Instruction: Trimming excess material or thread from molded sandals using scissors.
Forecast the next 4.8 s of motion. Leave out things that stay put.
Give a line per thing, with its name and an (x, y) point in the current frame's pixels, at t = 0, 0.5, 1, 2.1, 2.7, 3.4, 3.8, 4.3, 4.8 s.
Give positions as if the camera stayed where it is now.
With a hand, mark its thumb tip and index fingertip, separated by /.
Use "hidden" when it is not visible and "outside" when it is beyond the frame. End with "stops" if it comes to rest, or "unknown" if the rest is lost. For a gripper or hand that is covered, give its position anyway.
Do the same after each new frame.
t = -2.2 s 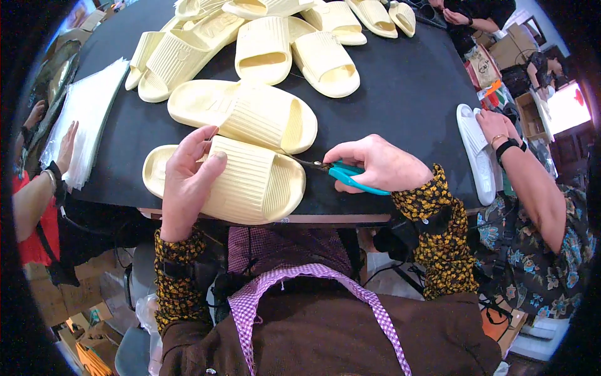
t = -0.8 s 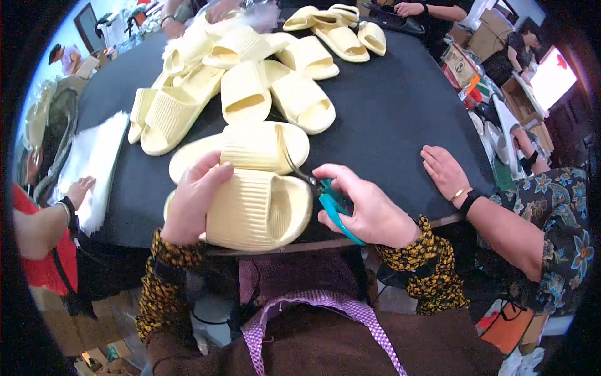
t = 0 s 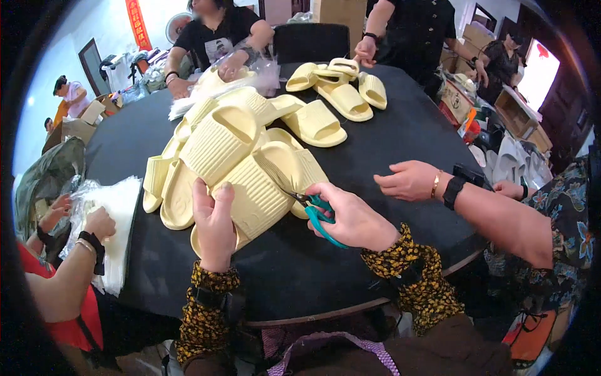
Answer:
teal-handled scissors: (310, 204) (314, 212) (318, 197) (338, 173) (364, 164) (361, 168) (341, 172) (348, 166) (313, 191)
pale yellow ribbed sandal: (246, 202) (261, 204) (267, 212) (263, 229) (261, 225) (244, 280) (244, 321) (242, 292) (243, 278)
pale yellow ribbed sandal: (211, 155) (220, 160) (236, 158) (252, 169) (275, 151) (267, 185) (267, 223) (278, 221) (276, 235)
left hand: (224, 185)/(216, 164) (244, 201)/(229, 181) (254, 208)/(240, 182) (273, 224)/(265, 199) (300, 230)/(289, 193) (253, 269)/(251, 232) (247, 318)/(253, 307) (226, 301)/(236, 287) (238, 308)/(227, 258)
right hand: (313, 218)/(311, 194) (313, 227)/(315, 204) (316, 216)/(319, 190) (332, 185)/(344, 163) (354, 165)/(357, 146) (355, 170)/(348, 153) (335, 181)/(330, 166) (341, 178)/(336, 162) (306, 206)/(307, 183)

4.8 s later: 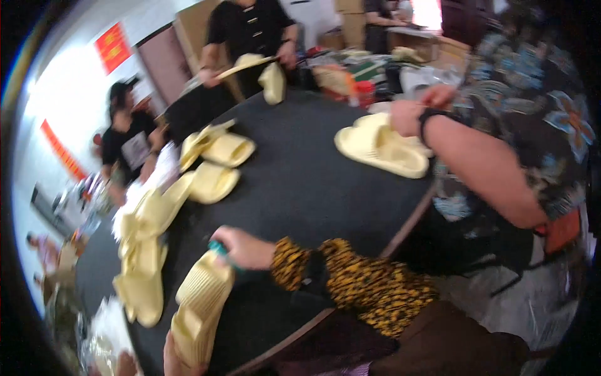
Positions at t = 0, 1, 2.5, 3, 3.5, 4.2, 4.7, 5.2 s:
teal-handled scissors: (218, 247) (219, 247) (217, 259) (220, 307) (221, 305) (221, 300) (221, 295) (214, 292)
pale yellow ribbed sandal: (191, 338) (254, 227) stops
pale yellow ribbed sandal: (204, 296) (269, 181) stops
thin thread: hidden hidden (195, 271) (185, 289) (179, 293) (174, 293) (164, 296) (158, 372)
left hand: (213, 364)/(183, 328) (202, 238)/(189, 220) (180, 274)/(179, 275) (164, 292)/(171, 292) (168, 294)/(174, 295) (166, 294)/(173, 294) (155, 296)/(162, 295) outside
right hand: (217, 263)/(212, 243) (212, 257)/(211, 233) (213, 273)/(208, 255) (222, 319)/(215, 313) (222, 316)/(222, 313) (219, 309)/(222, 308) (222, 308)/(219, 302) (215, 301)/(218, 299)

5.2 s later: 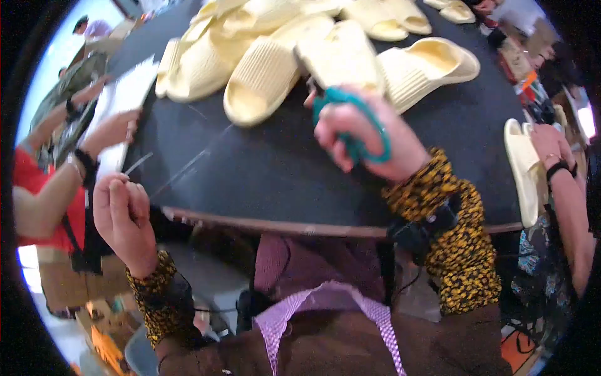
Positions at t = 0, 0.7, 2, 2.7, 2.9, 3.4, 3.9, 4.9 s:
teal-handled scissors: (327, 99) (334, 106) (341, 86) (327, 98) (327, 99) (322, 103) (325, 103) (327, 107)
pale yellow ribbed sandal: (268, 68) (268, 68) (268, 68) (303, 48) (301, 49) (293, 61) (241, 118) (134, 67)
pale yellow ribbed sandal: (349, 61) (349, 61) (349, 61) (359, 76) (350, 78) (342, 88) (346, 90) (201, 75)
thin thread: (137, 164) (182, 242) hidden hidden hidden hidden hidden hidden
left hand: (113, 180)/(124, 175) (176, 250)/(180, 251) (306, 61)/(305, 39) (320, 80)/(324, 67) (300, 92)/(309, 79) (281, 91)/(290, 79) (289, 113)/(290, 98) (145, 91)/(139, 61)
right hand: (321, 110)/(318, 112) (334, 107)/(318, 108) (332, 101)/(318, 88) (321, 121)/(307, 104) (328, 118)/(305, 98) (324, 127)/(296, 104) (323, 123)/(300, 102) (316, 131)/(314, 96)

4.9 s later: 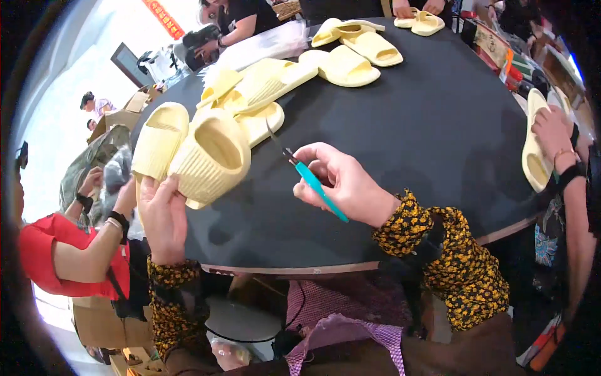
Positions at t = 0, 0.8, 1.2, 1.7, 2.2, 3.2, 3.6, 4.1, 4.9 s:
teal-handled scissors: (303, 171) (299, 178) (300, 175) (301, 172) (302, 167) (302, 163) (306, 161) (304, 160) (327, 129)
pale yellow ribbed sandal: (158, 150) (187, 148) (193, 147) (200, 142) (213, 137) (241, 130) (243, 128) (243, 135) (237, 136)
pale yellow ribbed sandal: (210, 160) (249, 156) (255, 157) (263, 160) (270, 164) (275, 181) (278, 180) (277, 185) (280, 186)
left hand: (171, 175)/(162, 150) (203, 179)/(189, 146) (213, 179)/(197, 145) (221, 179)/(204, 144) (226, 181)/(210, 147) (223, 175)/(228, 154) (231, 175)/(236, 156) (239, 182)/(244, 161) (233, 183)/(238, 165)
right hand: (295, 192)/(294, 163) (303, 190)/(304, 162) (303, 188)/(305, 163) (302, 189)/(306, 157) (304, 181)/(306, 153) (305, 176)/(310, 147) (306, 173)/(307, 142) (306, 178)/(310, 143) (317, 149)/(330, 114)

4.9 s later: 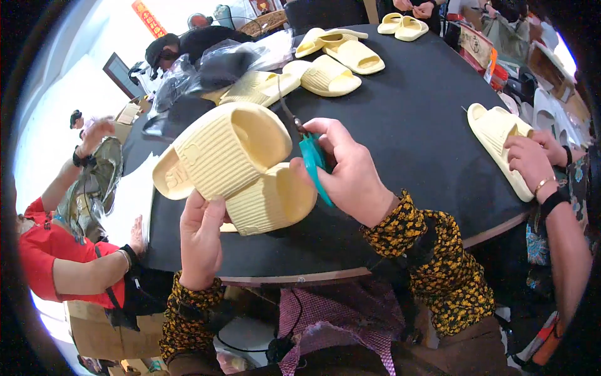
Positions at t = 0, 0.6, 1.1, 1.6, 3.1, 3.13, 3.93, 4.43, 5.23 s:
teal-handled scissors: (307, 144) (337, 126) (351, 119) (335, 141) (330, 141) (330, 141) (323, 149) (314, 156) (316, 159)
pale yellow ribbed sandal: (222, 153) (266, 166) (281, 186) (275, 198) (375, 100) stops
pale yellow ribbed sandal: (263, 200) (249, 252) (238, 260) (232, 261) (347, 132) stops
black sandal: (178, 118) (178, 118) (178, 118) (178, 118) (178, 118) (178, 118) (159, 155) (193, 148) (200, 139)
black sandal: (225, 66) (225, 66) (225, 66) (225, 66) (225, 66) (225, 66) (177, 101) (186, 99) (162, 115)
left hand: (220, 198)/(225, 180) (240, 234)/(237, 203) (235, 270)/(245, 256) (241, 281)/(220, 233) (234, 95)/(225, 94) (235, 100)/(229, 102) (136, 94)/(141, 95) (154, 101)/(160, 104) (192, 112)/(189, 118)
right hand: (298, 163)/(310, 129) (323, 141)/(326, 115) (338, 134)/(334, 114) (326, 157)/(323, 138) (320, 155)/(329, 127) (318, 155)/(327, 128) (310, 162)/(320, 135) (302, 172)/(311, 142) (305, 175)/(313, 147)

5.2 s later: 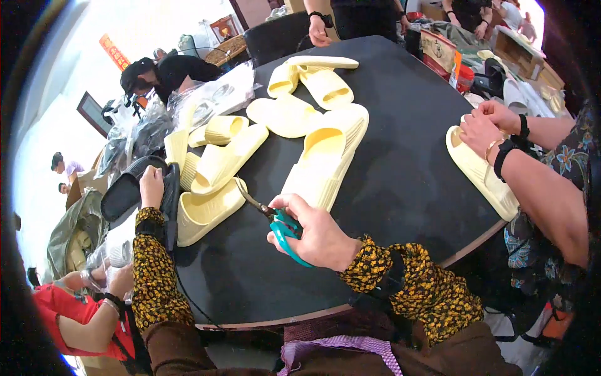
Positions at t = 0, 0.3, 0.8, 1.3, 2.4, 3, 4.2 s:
teal-handled scissors: (278, 220) (279, 228) (279, 229) (274, 227) (291, 195) (351, 137) (318, 197)
black sandal: (170, 202) (174, 201) (152, 196) (145, 204) (188, 191) (293, 112) (224, 133)
black sandal: (130, 188) (128, 185) (164, 139) (202, 145) (242, 125) (341, 83) (264, 153)
pale yellow ribbed sandal: (210, 210) (210, 210) (210, 210) (210, 210) (265, 198) (404, 157) (328, 111)
pale yellow ribbed sandal: (228, 158) (228, 158) (228, 158) (228, 158) (260, 156) hidden (282, 105)
left hand: (160, 169)/(157, 174) (165, 167)/(160, 174) (183, 180)/(180, 175) (193, 188)/(195, 184) (249, 158)/(248, 156) (358, 97)/(359, 103) (229, 15)/(244, 26)
right hand: (271, 237)/(274, 208) (267, 244)/(271, 219) (269, 246)/(271, 220) (267, 242)/(270, 216) (279, 214)/(281, 185) (346, 149)/(335, 128) (326, 220)/(299, 196)

